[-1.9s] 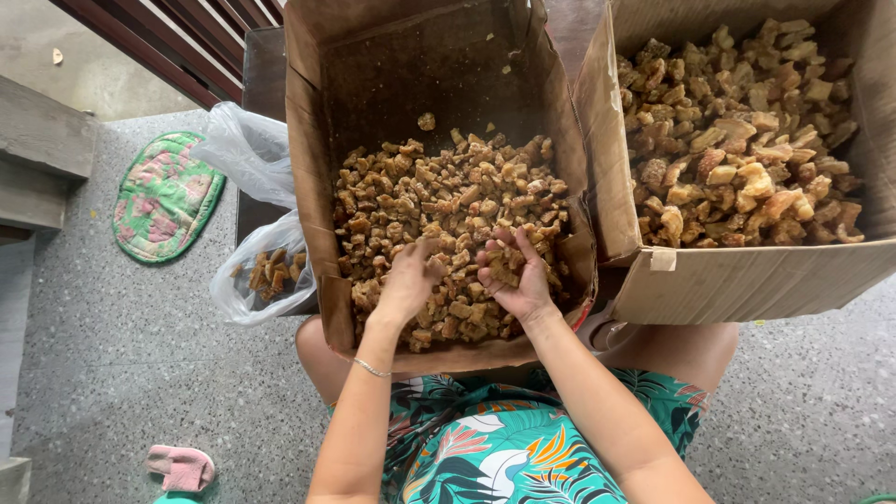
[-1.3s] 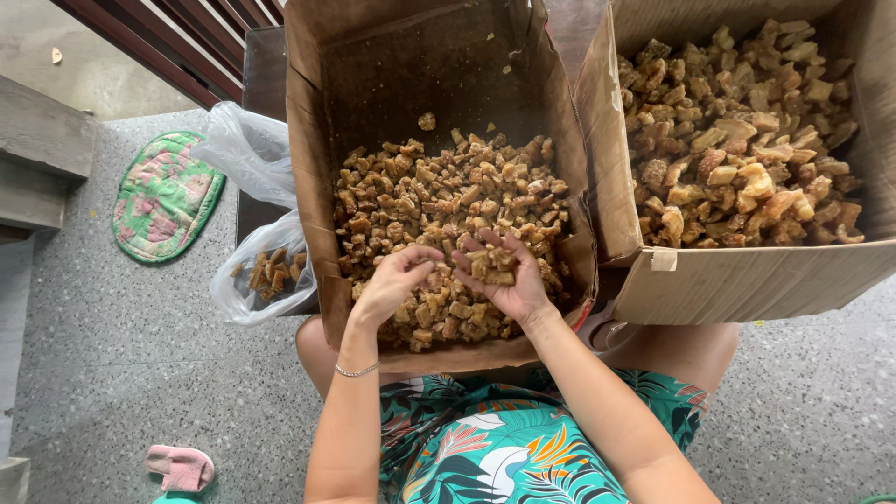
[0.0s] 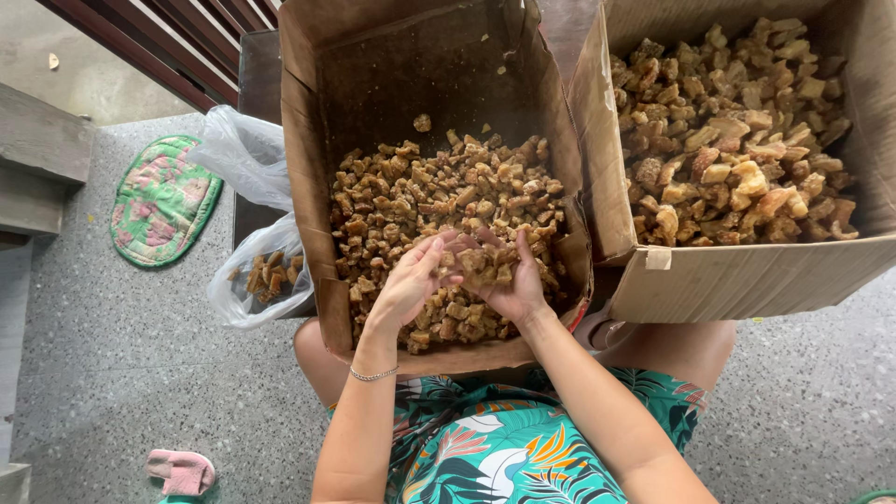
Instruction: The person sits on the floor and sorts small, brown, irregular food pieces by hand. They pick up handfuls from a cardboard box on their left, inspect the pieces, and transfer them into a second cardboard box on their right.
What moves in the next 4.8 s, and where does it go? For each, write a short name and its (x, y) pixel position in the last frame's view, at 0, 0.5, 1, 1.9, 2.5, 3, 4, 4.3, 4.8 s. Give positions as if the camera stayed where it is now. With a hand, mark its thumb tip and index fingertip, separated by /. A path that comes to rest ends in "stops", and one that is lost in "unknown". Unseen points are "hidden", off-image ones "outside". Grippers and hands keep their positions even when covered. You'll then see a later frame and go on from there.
handful of brown food pieces: (484, 265) (490, 260) (491, 261) (481, 277) (470, 282) (475, 277) (482, 271) (497, 264) (489, 260)
left hand: (438, 242)/(456, 233) (434, 246)/(444, 232) (440, 251)/(443, 241) (462, 245)/(461, 241) (452, 246)/(459, 250) (432, 239)/(445, 246) (466, 238)/(468, 235) (479, 266)/(483, 244) (474, 267)/(482, 265)
right hand: (527, 230)/(481, 228) (530, 229)/(486, 228) (530, 227)/(484, 231) (478, 253)/(468, 253) (467, 263)/(460, 262) (479, 254)/(470, 254) (499, 236)/(477, 249) (512, 231)/(480, 226) (514, 232)/(479, 232)

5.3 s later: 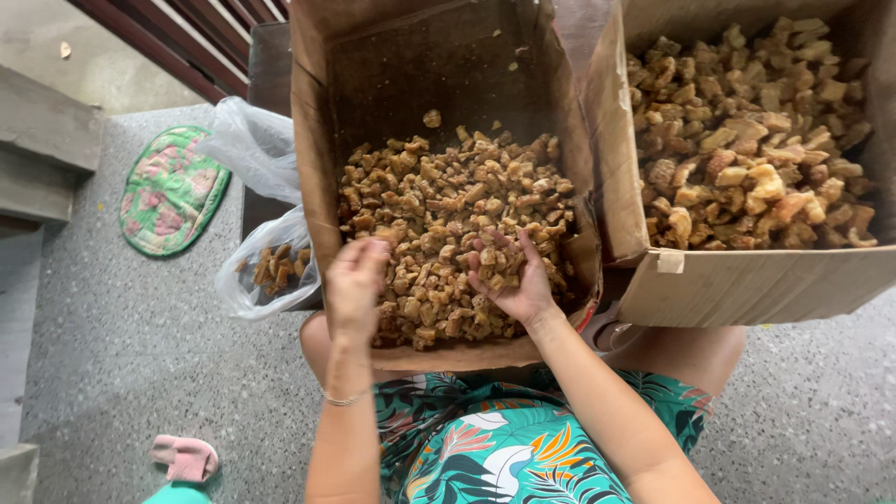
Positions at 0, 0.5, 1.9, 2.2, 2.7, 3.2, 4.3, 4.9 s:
handful of brown food pieces: (501, 263) (492, 270) (496, 266) (502, 262) (509, 260) (854, 91) hidden hidden
single brown food piece: (385, 238) (327, 242) hidden hidden hidden hidden hidden hidden
left hand: (379, 251)/(387, 248) (309, 248)/(317, 234) (448, 235)/(448, 227) (476, 265)/(483, 245) (463, 278)/(458, 257) (490, 315)/(480, 267) (466, 258)/(476, 244) (468, 256)/(466, 231)
right hand: (525, 230)/(493, 233) (498, 242)/(488, 243) (503, 240)/(484, 239) (518, 238)/(496, 233) (523, 233)/(499, 230) (895, 53)/outside (508, 237)/(481, 241) (525, 232)/(486, 237)

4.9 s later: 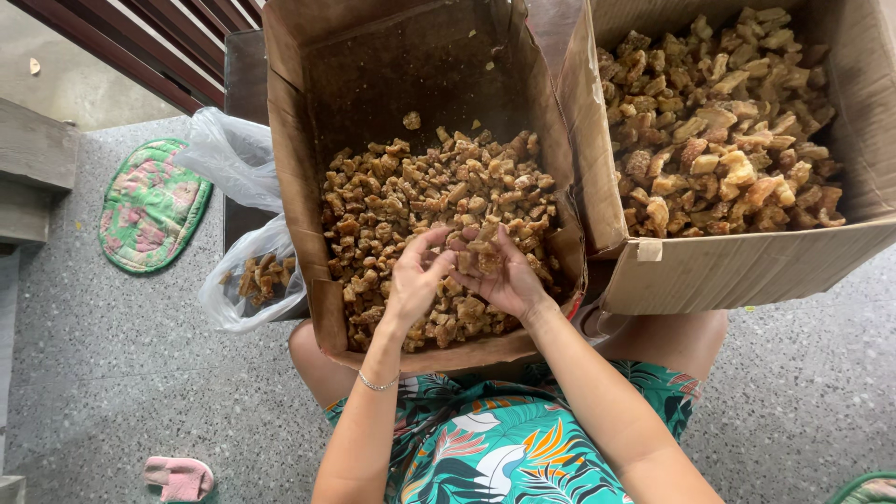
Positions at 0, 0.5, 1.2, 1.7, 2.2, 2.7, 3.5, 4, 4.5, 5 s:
handful of brown food pieces: (479, 256) (480, 254) (486, 246) (484, 251) (505, 251) (489, 252) (498, 253) (493, 255) stops
left hand: (449, 254)/(447, 229) (481, 270)/(484, 255) (467, 287)/(466, 275) (455, 282)/(463, 268) (463, 295)/(456, 256) (448, 277)/(457, 244) (402, 286)/(362, 254) (421, 281)/(411, 257) (475, 243)/(491, 211) (472, 249)/(473, 216)
right hand: (505, 227)/(467, 234) (493, 234)/(466, 236) (512, 226)/(479, 221) (510, 227)/(481, 228) (522, 223)/(504, 225) (521, 224)/(488, 221) (514, 227)/(491, 218) (516, 224)/(485, 218) (515, 223)/(476, 224) (504, 229)/(479, 228)

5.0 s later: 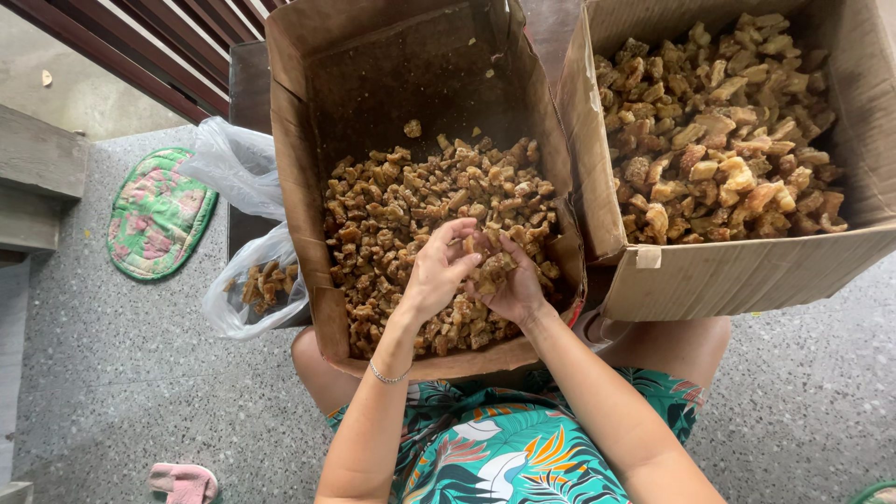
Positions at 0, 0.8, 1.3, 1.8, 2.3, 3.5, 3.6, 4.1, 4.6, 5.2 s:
handful of brown food pieces: (491, 267) (493, 274) (478, 278) (499, 264) (503, 256) (523, 246) (520, 248) (489, 248) (493, 258) (493, 260)
left hand: (471, 257)/(473, 225) (483, 269)/(482, 251) (456, 264)/(464, 250) (411, 255)/(418, 235) (424, 286)/(427, 257) (470, 294)/(470, 277) (468, 323)/(476, 294) (454, 273)/(458, 257) (465, 253)/(479, 226) (493, 277)/(478, 238)
right hand: (504, 236)/(479, 236) (495, 244)/(472, 243) (488, 247)/(461, 249) (525, 227)/(489, 232) (528, 227)/(497, 226) (544, 225)/(523, 220) (542, 226)/(520, 219) (511, 229)/(483, 220) (514, 229)/(487, 226) (508, 238)/(477, 239)

